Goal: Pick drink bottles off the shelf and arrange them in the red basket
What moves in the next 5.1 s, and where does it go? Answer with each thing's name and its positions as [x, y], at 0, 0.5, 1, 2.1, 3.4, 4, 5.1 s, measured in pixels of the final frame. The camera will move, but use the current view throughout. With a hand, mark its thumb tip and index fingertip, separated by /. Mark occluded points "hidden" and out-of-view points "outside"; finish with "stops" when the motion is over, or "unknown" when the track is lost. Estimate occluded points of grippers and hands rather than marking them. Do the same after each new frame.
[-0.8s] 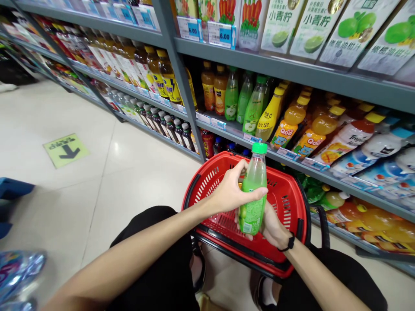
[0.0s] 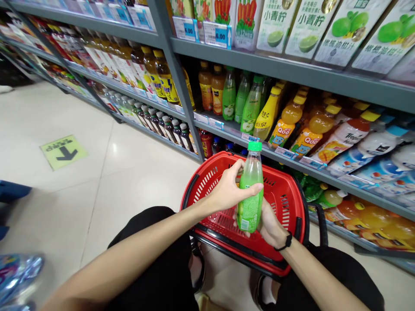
left hand: [263, 188]/[253, 173] [263, 189]/[253, 174] [264, 189]/[254, 174] [263, 195]/[253, 172] stops

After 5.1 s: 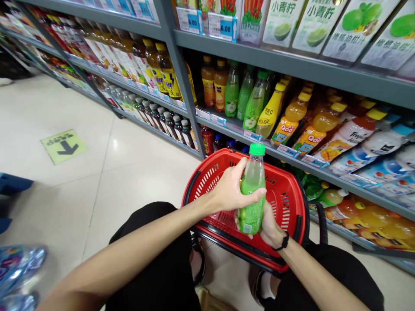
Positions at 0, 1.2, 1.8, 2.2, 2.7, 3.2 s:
green apple drink bottle with green cap: [253, 191] [252, 191] [251, 191] [251, 191] [243, 176] [244, 170]
left hand: [266, 192]/[256, 172] [265, 193]/[254, 175] [265, 193]/[254, 175] [266, 192]/[255, 174] [253, 159]/[249, 154] [249, 162]/[243, 152]
right hand: [254, 189]/[233, 204] [253, 190]/[234, 202] [253, 190]/[233, 204] [253, 189]/[233, 202] [247, 199]/[237, 193] [247, 194]/[266, 175]

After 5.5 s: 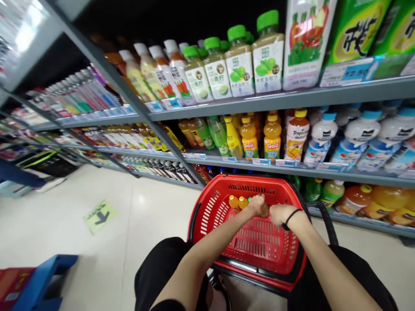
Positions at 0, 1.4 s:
green apple drink bottle with green cap: [264, 209] [249, 209]
green apple drink bottle with green cap: [219, 136] [208, 174]
left hand: [267, 205]/[265, 200] [198, 164]/[206, 164]

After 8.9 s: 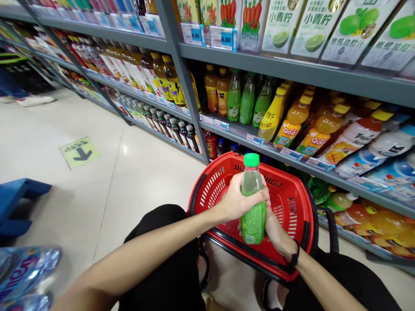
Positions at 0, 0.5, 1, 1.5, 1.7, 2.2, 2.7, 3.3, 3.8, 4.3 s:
green apple drink bottle with green cap: [253, 200] [253, 201] [251, 199] [253, 192] stops
left hand: [276, 198]/[264, 186] [276, 197]/[263, 186] [272, 194]/[261, 185] [271, 190]/[261, 181] stops

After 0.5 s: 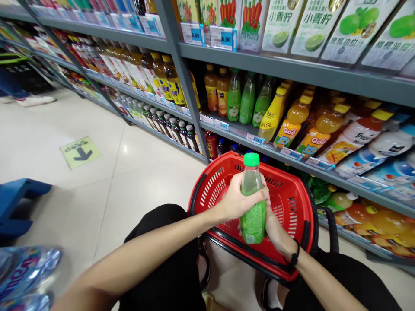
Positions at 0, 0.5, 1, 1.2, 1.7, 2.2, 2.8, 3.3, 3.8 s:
green apple drink bottle with green cap: [253, 200] [251, 199] [253, 192] stops
left hand: [276, 196]/[263, 186] [272, 193]/[261, 185] [271, 189]/[261, 181] stops

